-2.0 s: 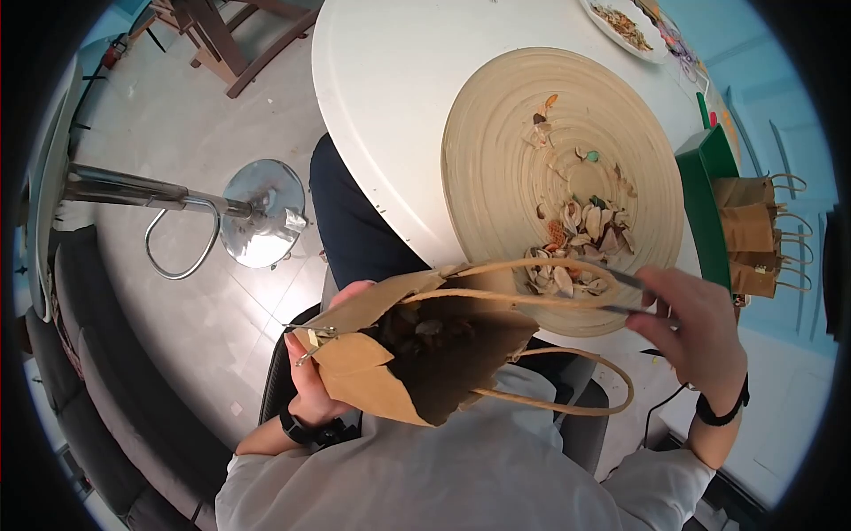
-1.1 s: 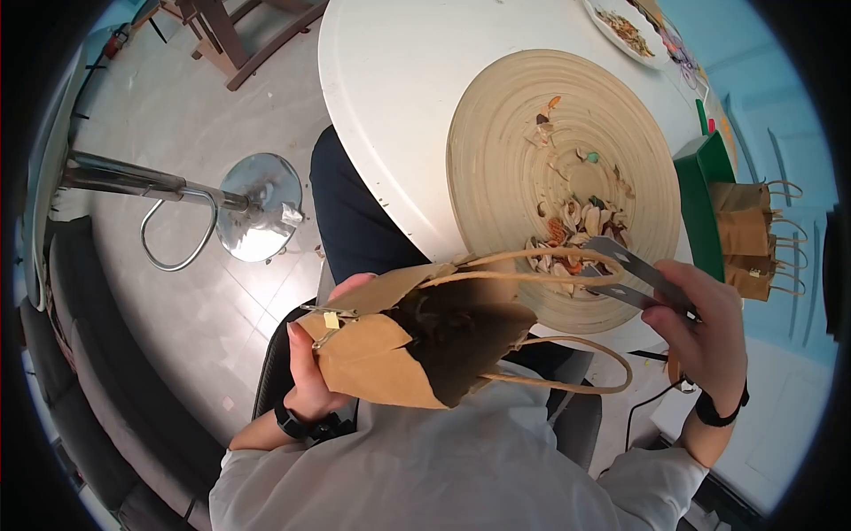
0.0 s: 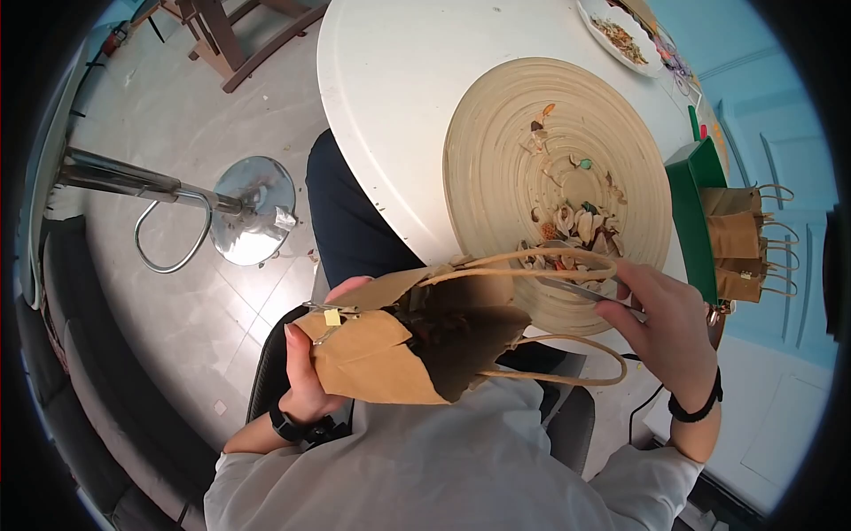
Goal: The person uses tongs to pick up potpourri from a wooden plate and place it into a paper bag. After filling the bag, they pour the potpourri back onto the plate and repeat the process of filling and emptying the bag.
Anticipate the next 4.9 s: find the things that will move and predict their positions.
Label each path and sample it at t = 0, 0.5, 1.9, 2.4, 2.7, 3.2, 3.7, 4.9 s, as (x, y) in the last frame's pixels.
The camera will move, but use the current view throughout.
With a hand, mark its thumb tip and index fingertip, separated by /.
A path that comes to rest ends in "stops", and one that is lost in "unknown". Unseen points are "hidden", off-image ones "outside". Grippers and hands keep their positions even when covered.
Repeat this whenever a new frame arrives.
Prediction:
metal tongs: (588, 283) (580, 273) (594, 242) (595, 251) (594, 247) (589, 249) (615, 251) (606, 230)
right hand: (602, 312)/(619, 270) (599, 306)/(613, 274) (610, 273)/(624, 246) (620, 284)/(631, 245) (620, 280)/(629, 243) (613, 280)/(622, 248) (627, 295)/(639, 248) (630, 256)/(638, 229)

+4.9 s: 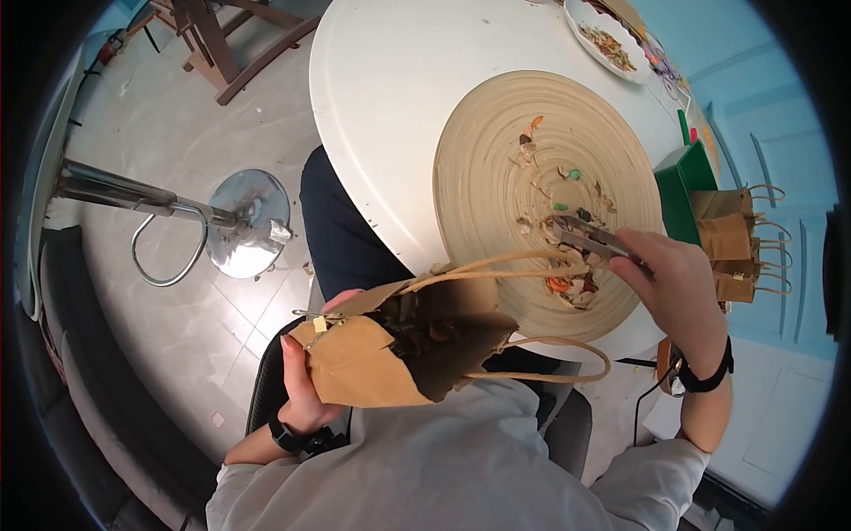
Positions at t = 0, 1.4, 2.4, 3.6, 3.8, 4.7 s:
metal tongs: (594, 240) (593, 253) (581, 236) (600, 223) (603, 227) (594, 250)
right hand: (618, 265)/(626, 238) (619, 272)/(622, 239) (601, 268)/(610, 234) (617, 248)/(626, 219) (617, 258)/(628, 230) (612, 278)/(623, 251)

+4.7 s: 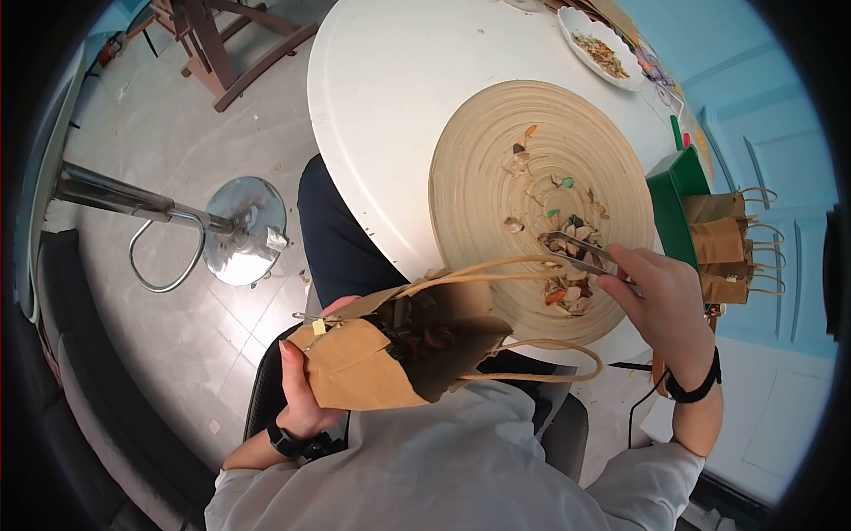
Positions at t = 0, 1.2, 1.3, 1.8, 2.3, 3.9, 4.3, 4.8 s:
metal tongs: (586, 256) (569, 225) (579, 223) (575, 225) (580, 302) (596, 225) (621, 266) (591, 233)
right hand: (605, 283)/(616, 256) (587, 248)/(591, 226) (593, 246)/(599, 226) (587, 244)/(595, 233) (604, 319)/(595, 296) (626, 240)/(624, 214) (623, 293)/(621, 250) (607, 251)/(616, 233)

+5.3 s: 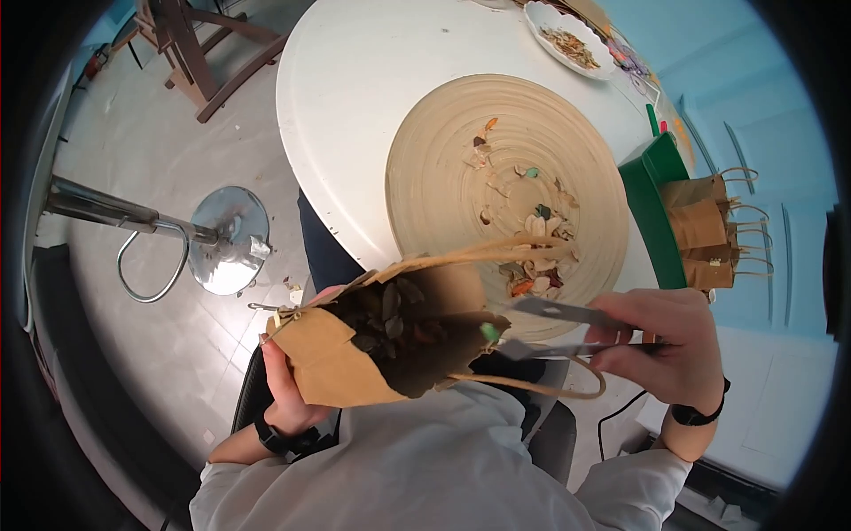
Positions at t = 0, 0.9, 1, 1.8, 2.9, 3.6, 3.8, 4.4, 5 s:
brown paper bag with binder clip: (390, 335) (371, 345) (365, 348) (336, 347) (359, 341) (358, 335) stops
metal tongs: (578, 331) (571, 245) (546, 254) (544, 230) (576, 228) (582, 245) (548, 303) (538, 223) (591, 250)
pile of dried potpourri: (537, 256) (541, 261) (525, 258) stops
left hand: (253, 332)/(332, 290) (238, 334)/(327, 288) (234, 336)/(325, 286) (231, 329)/(317, 287) (245, 332)/(318, 295) stops
right hand: (592, 369)/(593, 306) (590, 266)/(601, 256) (563, 282)/(580, 255) (564, 260)/(579, 243) (585, 262)/(594, 232) (596, 265)/(602, 252) (580, 320)/(579, 287) (561, 248)/(574, 237) (594, 286)/(605, 262)

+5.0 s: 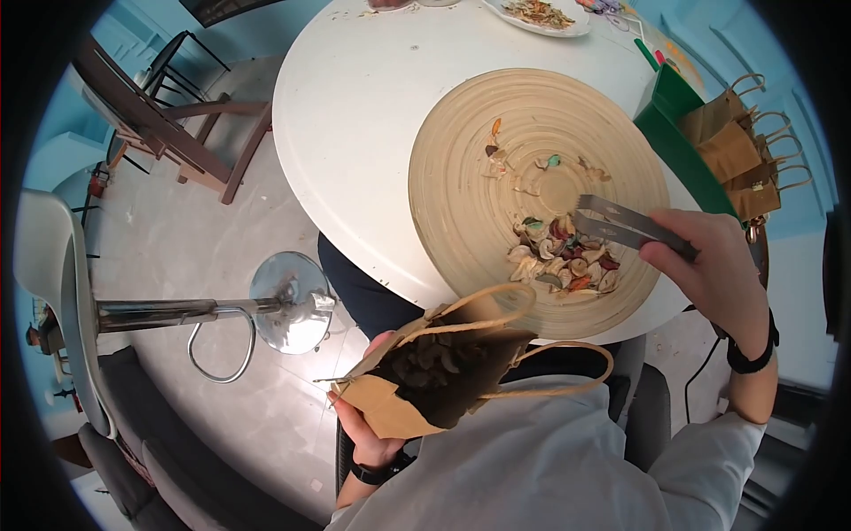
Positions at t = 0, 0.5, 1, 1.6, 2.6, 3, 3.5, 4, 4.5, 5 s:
brown paper bag with binder clip: (431, 369) (428, 368) (429, 369) (429, 369) (430, 369) (430, 370) (441, 375) (453, 381) stops
metal tongs: (630, 227) (624, 229) (620, 231) (613, 236) (610, 253) (655, 211) (658, 236) (662, 227) (645, 225) (627, 327)
left hand: (322, 396)/(382, 338) (321, 395)/(381, 340) (321, 395)/(383, 338) (321, 395)/(382, 338) (325, 393)/(384, 338) (304, 400)/(372, 343) unknown
right hand: (642, 264)/(648, 234) (642, 250)/(653, 239) (634, 270)/(641, 233) (636, 260)/(639, 238) (629, 281)/(631, 251) (670, 240)/(678, 201) (672, 258)/(679, 233) (678, 249)/(685, 224) (661, 246)/(673, 232) (665, 337)/(654, 288)

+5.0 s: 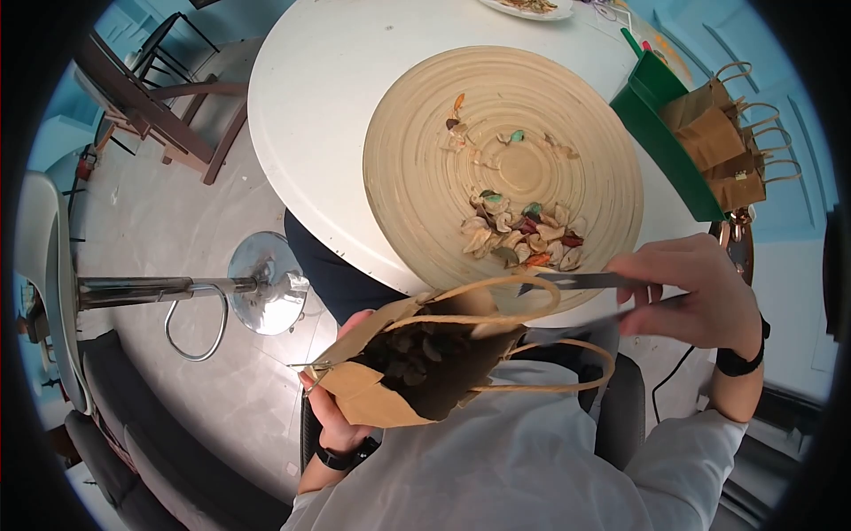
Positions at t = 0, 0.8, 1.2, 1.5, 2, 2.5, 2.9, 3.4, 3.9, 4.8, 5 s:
metal tongs: (585, 305) (526, 232) (540, 232) (552, 277) (526, 210) (567, 231) (569, 204) (543, 224) (563, 258) (551, 209) (549, 209)
right hand: (627, 318)/(616, 265) (577, 242)/(563, 204) (586, 248)/(579, 212) (599, 285)/(585, 236) (565, 227)/(555, 185) (595, 250)/(585, 213) (592, 228)/(597, 203) (571, 240)/(576, 224) (593, 287)/(582, 246) (586, 220)/(584, 190) (586, 221)/(585, 194)

